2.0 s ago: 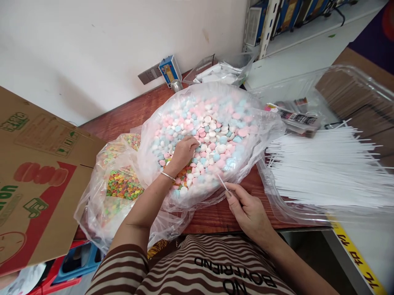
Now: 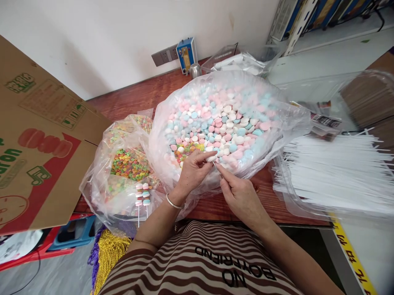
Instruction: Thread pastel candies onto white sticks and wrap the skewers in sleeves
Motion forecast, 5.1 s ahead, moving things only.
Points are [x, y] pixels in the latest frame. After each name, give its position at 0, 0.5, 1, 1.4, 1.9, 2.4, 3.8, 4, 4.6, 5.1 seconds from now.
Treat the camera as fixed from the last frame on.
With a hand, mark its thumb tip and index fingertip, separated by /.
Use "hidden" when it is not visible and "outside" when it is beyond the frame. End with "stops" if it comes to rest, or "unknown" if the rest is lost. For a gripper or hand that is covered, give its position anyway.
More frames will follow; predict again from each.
white stick: [216, 166] [218, 168] [226, 164] [224, 176] [215, 177] [215, 179] [210, 175] [211, 176] [208, 177] [233, 177]
white macaron candy: [211, 159] [213, 159] [220, 163] [224, 169] [207, 166] [208, 171] [204, 166] [205, 167] [202, 170] [230, 171]
orange gummy ring: hidden hidden hidden [195, 155] [200, 161] [204, 168] hidden hidden hidden [228, 166]
left hand: [213, 162]/[218, 154] [220, 192]/[223, 194] [204, 171]/[207, 170] [196, 155]/[196, 154] [203, 161]/[199, 160] [204, 172]/[205, 170] [195, 154]/[195, 154] [200, 158]/[199, 157] [197, 154]/[206, 163] [197, 157]/[206, 154]
right hand: [222, 177]/[213, 163] [221, 159]/[217, 166] [227, 165]/[221, 167] [223, 177]/[219, 178] [218, 181]/[214, 185] [216, 182]/[214, 188] [213, 179]/[211, 185] [214, 179]/[213, 186] [212, 185]/[208, 188] [231, 181]/[227, 185]

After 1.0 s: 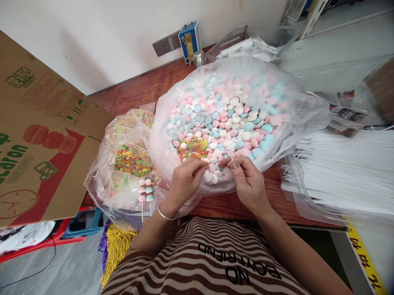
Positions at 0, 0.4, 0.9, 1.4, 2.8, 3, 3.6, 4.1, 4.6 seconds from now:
white stick: [231, 163] [229, 175] [219, 176] [219, 178] [214, 173] [215, 175] [212, 176] [239, 177] [254, 174]
white macaron candy: [225, 161] [229, 168] [211, 164] [212, 170] [207, 164] [209, 165] [205, 169] [236, 170] [252, 167]
orange gummy ring: hidden [198, 152] [204, 159] [208, 166] hidden hidden hidden [233, 165] [250, 161]
left hand: [208, 169]/[211, 168] [199, 152]/[199, 151] [207, 159]/[203, 158] [207, 170]/[209, 168] [198, 151]/[199, 152] [203, 155]/[202, 155] [201, 151]/[210, 162] [201, 156]/[210, 152] [223, 167]/[220, 167]
right hand: [233, 164]/[226, 166] [228, 176]/[224, 177] [223, 180]/[218, 184] [221, 181]/[218, 187] [217, 178]/[215, 184] [218, 178]/[217, 185] [216, 185]/[212, 187] [236, 181]/[232, 185] [252, 177]/[247, 181]

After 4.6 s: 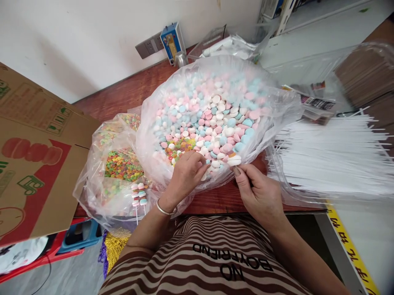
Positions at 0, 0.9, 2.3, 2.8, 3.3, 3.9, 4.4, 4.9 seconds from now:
white stick: [236, 168] [232, 168] [218, 181] [217, 180] [215, 178] [216, 172] [216, 171] [212, 173]
white macaron candy: [234, 161] [230, 162] [215, 175] [214, 174] [212, 173] [213, 167] [214, 166] [210, 168]
orange gummy ring: [232, 156] [228, 156] [212, 170] [211, 169] [210, 168] [211, 163] [211, 162] [208, 163]
blue and pink macaron candy: hidden hidden [199, 156] [202, 158] [205, 163] [209, 158] [209, 156] [205, 158]
left hand: [209, 164]/[207, 164] [210, 162]/[210, 161] [202, 161]/[199, 150] [206, 162]/[202, 154] [205, 166]/[210, 160] [176, 144]/[183, 139] [178, 141]/[182, 146] [177, 144]/[182, 145]
right hand: [234, 171]/[231, 175] [233, 172]/[230, 178] [220, 182]/[218, 192] [218, 181]/[220, 193] [216, 180]/[217, 192] [215, 174]/[220, 186] [216, 174]/[219, 184] [214, 176]/[214, 185]

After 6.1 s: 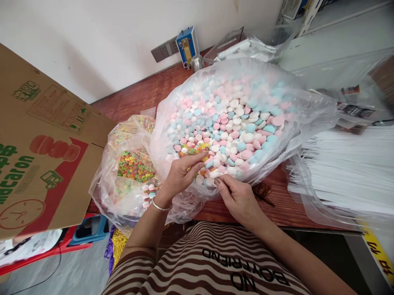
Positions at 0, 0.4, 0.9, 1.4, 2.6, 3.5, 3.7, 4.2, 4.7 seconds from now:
white stick: [217, 179] [232, 180] [229, 176] [224, 178] hidden hidden [280, 174] [277, 174] [274, 174]
white macaron candy: [214, 174] [229, 174] [225, 170] [220, 173] hidden hidden [278, 166] [275, 166] [272, 167]
orange gummy ring: [212, 169] [227, 168] [222, 166] [218, 168] hidden hidden [277, 159] [274, 160] [270, 160]
blue and pink macaron candy: [209, 164] [223, 162] [220, 161] [214, 162] hidden hidden [276, 151] [273, 151] [269, 153]
yellow gummy ring: [205, 157] [221, 156] [216, 157] [211, 157] hidden hidden [273, 143] [270, 144] [267, 145]
left hand: [204, 164]/[209, 154] [202, 146]/[207, 143] [214, 150]/[209, 151] [214, 148]/[216, 154] [212, 142]/[218, 139] [242, 146]/[248, 149] [226, 143]/[236, 143] [233, 143]/[239, 142] [229, 141]/[237, 139]
right hand: [218, 181]/[219, 191] [231, 183]/[227, 187] [229, 179]/[228, 188] [224, 181]/[222, 189] unknown

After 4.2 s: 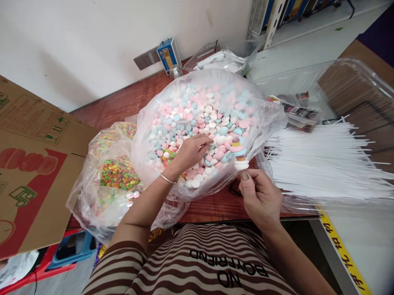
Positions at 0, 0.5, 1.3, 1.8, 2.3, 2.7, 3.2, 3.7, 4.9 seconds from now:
white stick: [243, 171] [241, 172] [237, 171] [217, 182] [215, 186] [210, 184] [194, 188] [194, 192] [119, 215]
white macaron candy: [241, 165] [239, 165] [235, 165] [215, 175] [212, 179] [207, 177] [196, 179] [195, 182] hidden
orange gummy ring: [240, 159] [238, 159] [233, 159] [212, 170] [209, 173] [205, 172] [193, 175] [192, 177] hidden
blue and pink macaron candy: [239, 152] [236, 153] [231, 152] [208, 165] [205, 169] [202, 168] [188, 170] [186, 173] hidden
yellow gummy ring: [236, 145] [234, 146] [229, 146] [204, 161] [201, 164] [199, 164] [186, 165] [183, 167] hidden
blue and white macaron candy: hidden hidden [212, 147] [195, 148] [195, 157] [194, 159] [181, 161] [176, 163] [113, 194]
left hand: [209, 146]/[214, 144] [207, 144]/[214, 142] [207, 150]/[214, 147] [198, 152]/[197, 144] [198, 162]/[197, 152] [198, 164]/[196, 158] [176, 153]/[183, 158] [168, 160]/[177, 158] [114, 194]/[117, 184]
right hand: [242, 174]/[238, 177] [240, 176]/[237, 178] [235, 175]/[233, 178] [218, 185]/[216, 189] [214, 189]/[213, 195] [208, 187]/[208, 193] [195, 189]/[197, 192] [199, 198]/[200, 197] [177, 212]/[177, 209]

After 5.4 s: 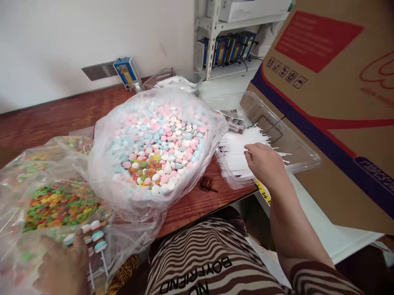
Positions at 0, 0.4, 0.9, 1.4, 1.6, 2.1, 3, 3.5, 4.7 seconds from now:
white stick: [78, 270] [80, 281] stops
white stick: hidden hidden [209, 157] [183, 175] [183, 181] [200, 170] [201, 168] [199, 170] [171, 184]
white macaron candy: hidden hidden hidden hidden hidden hidden [152, 173] [156, 183] [162, 178]
right hand: [246, 153]/[242, 151] [247, 159]/[241, 161] [221, 159]/[212, 156] [194, 178]/[186, 172] [195, 184]/[189, 179] [204, 178]/[200, 172] [205, 177]/[201, 172] [203, 180]/[198, 174] [181, 193]/[172, 184]

